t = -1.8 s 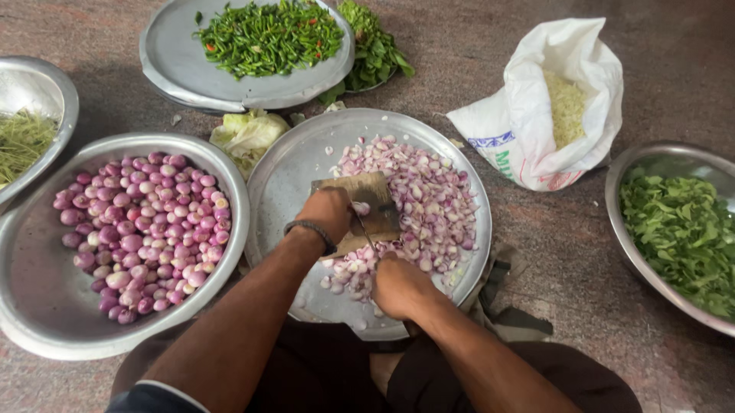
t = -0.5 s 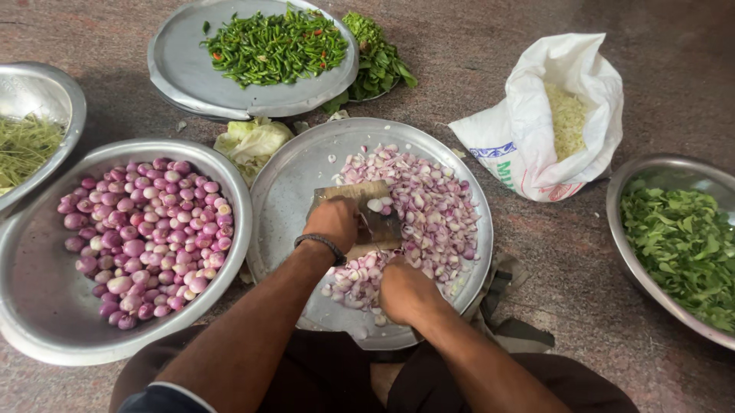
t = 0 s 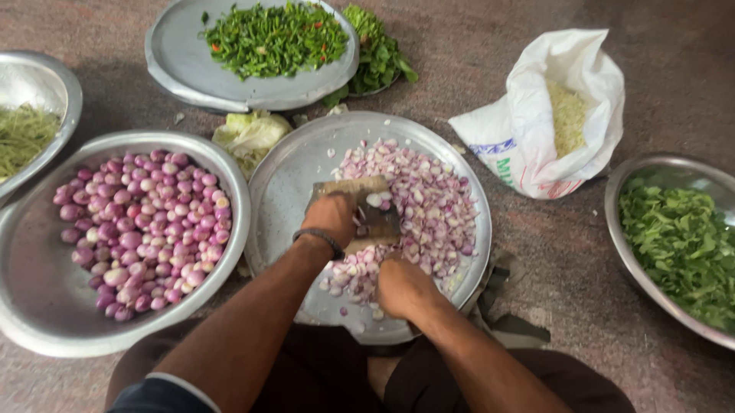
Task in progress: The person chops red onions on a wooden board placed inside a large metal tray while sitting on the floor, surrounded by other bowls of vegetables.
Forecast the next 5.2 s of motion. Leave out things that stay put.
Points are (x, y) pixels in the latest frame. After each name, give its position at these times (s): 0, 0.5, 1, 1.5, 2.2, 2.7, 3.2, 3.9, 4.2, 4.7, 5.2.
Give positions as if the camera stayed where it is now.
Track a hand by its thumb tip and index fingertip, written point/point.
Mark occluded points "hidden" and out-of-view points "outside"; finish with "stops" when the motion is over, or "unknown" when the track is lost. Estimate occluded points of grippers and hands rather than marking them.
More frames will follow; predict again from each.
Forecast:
kitchen knife with wooden handle: (374, 243) (388, 238) (388, 240) (420, 216) (397, 240) (399, 239) (393, 231) (388, 240) (388, 238) (391, 239) (393, 235)
handful of small red onions: hidden hidden hidden hidden (153, 240) (228, 179) (354, 215) (360, 210) (358, 212) (365, 213) (367, 209)
left hand: (349, 214)/(351, 213) (361, 213)/(358, 210) (362, 206)/(363, 204) (202, 178)/(173, 142) (175, 236)/(158, 230) (237, 169)/(243, 159) (372, 228)/(348, 209) (360, 208)/(354, 207) (368, 214)/(362, 211) (366, 214)/(364, 211) (366, 208)/(363, 207)
right hand: (387, 288)/(394, 278) (392, 271)/(403, 280) (390, 268)/(401, 283) (419, 244)/(430, 247) (403, 267)/(413, 272) (400, 262)/(404, 272) (395, 263)/(405, 257) (394, 276)/(404, 265) (397, 281)/(407, 262) (401, 287)/(407, 276) (403, 283)/(413, 268)

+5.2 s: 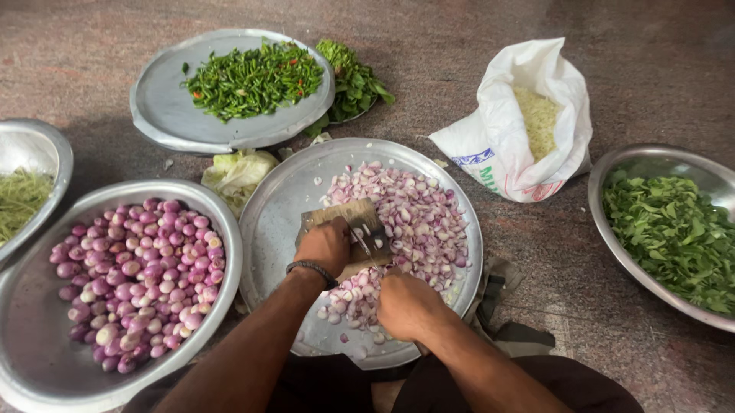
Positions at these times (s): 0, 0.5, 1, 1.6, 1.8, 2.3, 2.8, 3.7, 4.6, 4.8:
kitchen knife with wooden handle: (374, 258) (381, 259) (367, 264) (364, 272) (371, 268) (374, 258) (367, 262) (362, 266) stops
handful of small red onions: (347, 235) (348, 238) (342, 240) (329, 229) (338, 233) (341, 239) stops
left hand: (346, 234)/(343, 233) (354, 239)/(352, 235) (345, 237)/(342, 237) (330, 219)/(328, 208) (342, 242)/(340, 228) (345, 238)/(342, 229) (343, 238)/(340, 237) (335, 239)/(333, 243) stops
right hand: (388, 305)/(397, 289) (388, 302)/(398, 306) (383, 307)/(391, 292) (371, 296)/(386, 293) (380, 291)/(387, 302) (390, 298)/(399, 278) (380, 307)/(389, 287) (376, 308)/(385, 303) (374, 310)/(384, 294) (375, 312)/(385, 295)

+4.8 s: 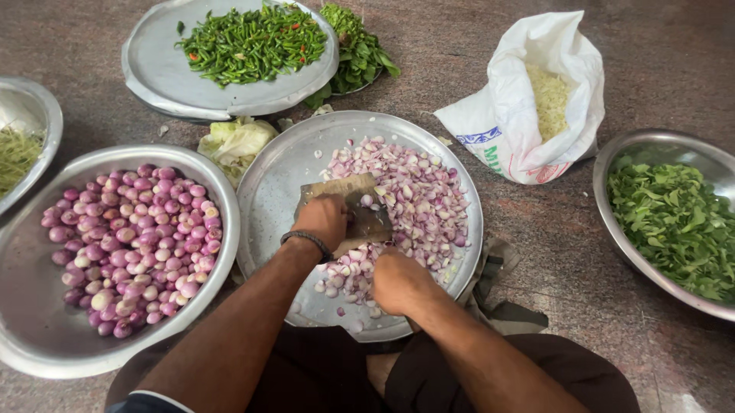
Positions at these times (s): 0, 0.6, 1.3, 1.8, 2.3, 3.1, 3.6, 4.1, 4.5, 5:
kitchen knife with wooden handle: (369, 242) (368, 243) (363, 244) (370, 239) (367, 260) (375, 234) (368, 242) (367, 242) (369, 248) (371, 238)
handful of small red onions: (346, 213) (344, 214) (347, 213) (348, 212) (329, 205) (346, 208) (349, 212) stops
left hand: (343, 214)/(341, 214) (344, 214)/(342, 212) (342, 213)/(340, 209) (346, 214)/(346, 211) (337, 200)/(320, 193) (351, 213)/(344, 210) (345, 212)/(343, 213) (347, 213)/(344, 213) (345, 214)/(343, 215) (350, 212)/(348, 210)
right hand: (383, 286)/(394, 270) (380, 283)/(387, 272) (366, 269)/(372, 281) (384, 275)/(391, 273) (375, 283)/(383, 283) (390, 276)/(400, 264) (383, 277)/(393, 270) (379, 276)/(389, 268) (369, 274)/(384, 277) (386, 281)/(394, 268)

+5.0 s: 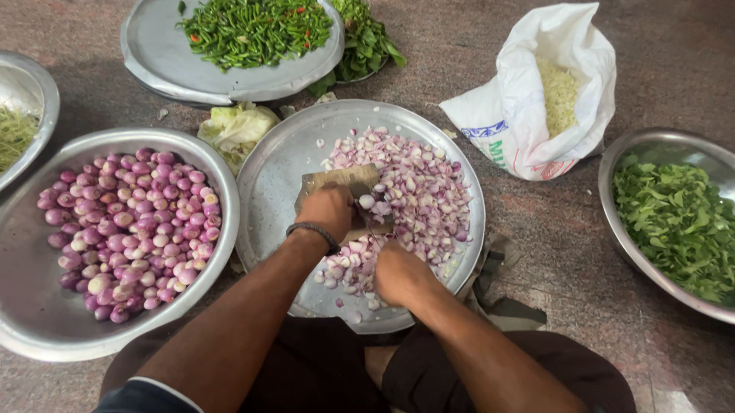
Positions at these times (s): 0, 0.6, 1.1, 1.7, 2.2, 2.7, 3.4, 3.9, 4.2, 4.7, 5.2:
kitchen knife with wooden handle: (370, 232) (366, 233) (364, 237) (373, 237) (370, 251) (363, 251) (357, 249) (357, 254) (358, 255) (345, 236) (359, 246)
left hand: (349, 205)/(348, 203) (342, 206)/(342, 208) (342, 207)/(339, 208) (342, 210)/(338, 206) (387, 214)/(385, 189) (389, 224)/(388, 220) (382, 188)/(388, 178) (398, 193)/(394, 191) (394, 190)/(389, 188) (353, 156)/(353, 156) (206, 144)/(179, 134)
right hand: (385, 275)/(392, 262) (380, 272)/(389, 263) (372, 271)/(384, 265) (377, 268)/(388, 279) (374, 281)/(384, 262) (370, 288)/(373, 269) (355, 296)/(377, 273) (352, 296)/(378, 267) (353, 298)/(381, 265) (350, 298)/(374, 269) (375, 284)/(382, 266)

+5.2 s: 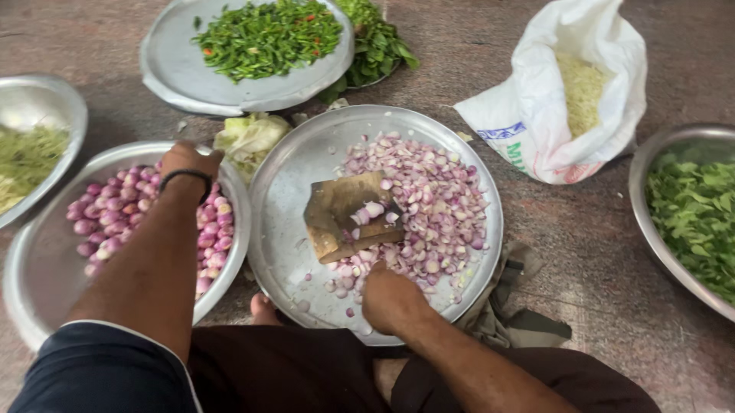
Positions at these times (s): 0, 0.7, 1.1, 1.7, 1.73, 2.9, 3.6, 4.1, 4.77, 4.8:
kitchen knife with wooden handle: (361, 257) (410, 242) (414, 242) (403, 237) (402, 236) (416, 208) (422, 225) (405, 247) (388, 242) (387, 240)
handful of small red onions: hidden hidden hidden (158, 227) (155, 232) (304, 211) (307, 220) (321, 227) (345, 220) (344, 220)
left hand: (216, 158)/(192, 149) (160, 309)/(151, 319) (191, 240)/(144, 209) (189, 234)/(174, 228) (184, 238)/(169, 233) (307, 165)/(323, 194) (301, 185)/(320, 193) (317, 189)/(339, 206) (360, 226)/(351, 212) (360, 226)/(351, 212)
right hand: (376, 297)/(385, 277) (415, 261)/(418, 272) (418, 269)/(431, 269) (412, 273)/(428, 268) (411, 273)/(428, 268) (435, 218)/(435, 228) (428, 256)/(430, 265) (409, 269)/(423, 276) (390, 274)/(406, 273) (390, 274)/(406, 273)

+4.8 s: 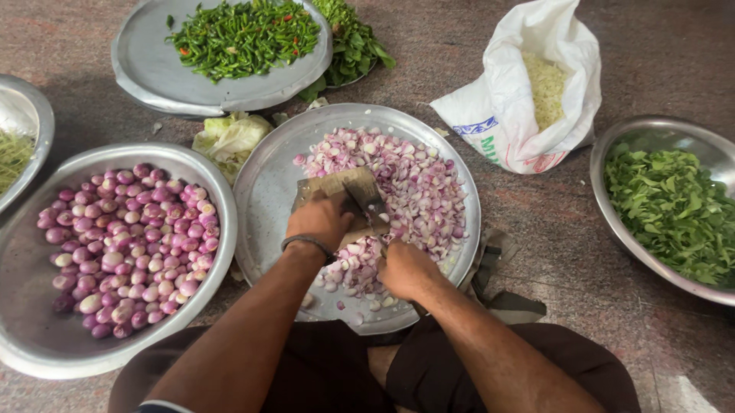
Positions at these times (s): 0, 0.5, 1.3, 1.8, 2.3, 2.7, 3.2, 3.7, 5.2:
kitchen knife with wooden handle: (377, 229) (374, 238) (364, 241) (364, 245) (377, 232) (362, 239) (361, 251) (383, 242) (370, 242)
handful of small red onions: (335, 211) (332, 215) (335, 215) (336, 217) (335, 215) (332, 216) (321, 201) (337, 214) (346, 212)
left hand: (351, 216)/(342, 203) (337, 209)/(331, 211) (338, 214)/(336, 211) (339, 213)/(339, 212) (341, 215)/(338, 210) (333, 214)/(334, 213) (323, 200)/(324, 194) (337, 204)/(334, 195) (347, 211)/(341, 209)
right hand: (382, 261)/(396, 260) (382, 265)/(396, 262) (382, 276)/(389, 264) (372, 278)/(387, 269) (389, 272)/(402, 272) (374, 275)/(385, 269) (365, 277)/(373, 289) (387, 272)/(402, 269) (375, 270)/(384, 282)

